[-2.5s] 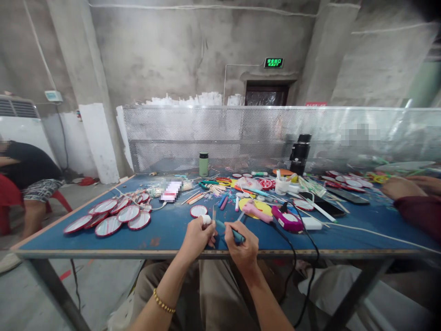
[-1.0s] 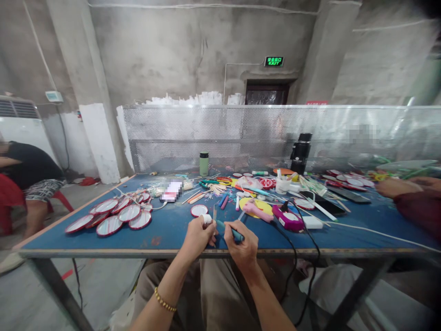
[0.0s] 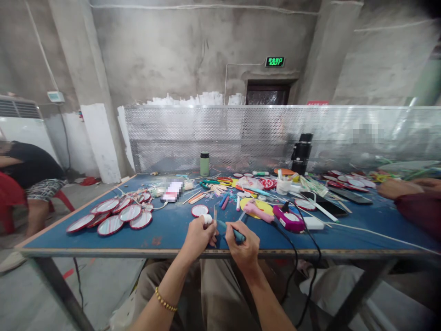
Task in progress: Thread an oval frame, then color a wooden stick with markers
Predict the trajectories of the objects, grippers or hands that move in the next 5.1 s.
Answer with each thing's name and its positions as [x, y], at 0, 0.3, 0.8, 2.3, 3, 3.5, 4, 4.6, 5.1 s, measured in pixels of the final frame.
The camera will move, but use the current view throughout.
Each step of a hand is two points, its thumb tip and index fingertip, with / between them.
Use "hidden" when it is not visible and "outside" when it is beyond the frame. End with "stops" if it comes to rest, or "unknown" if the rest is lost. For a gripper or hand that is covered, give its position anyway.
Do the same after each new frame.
teal marker: [233, 232] [233, 232] [233, 231] hidden [232, 203] stops
right hand: [229, 226]/[225, 229] [229, 227]/[225, 229] [229, 227]/[225, 229] [232, 204]/[233, 206] [246, 193]/[247, 197] [229, 201]/[229, 205] [240, 199]/[240, 204] [234, 201]/[234, 203] [260, 203]/[256, 209]

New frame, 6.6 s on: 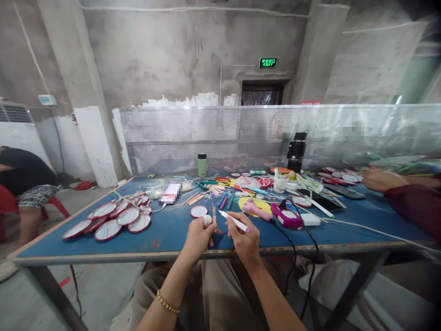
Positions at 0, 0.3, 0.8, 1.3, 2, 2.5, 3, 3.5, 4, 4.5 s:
right hand: [228, 218]/[227, 216] [232, 218]/[229, 219] [227, 223]/[224, 224] stops

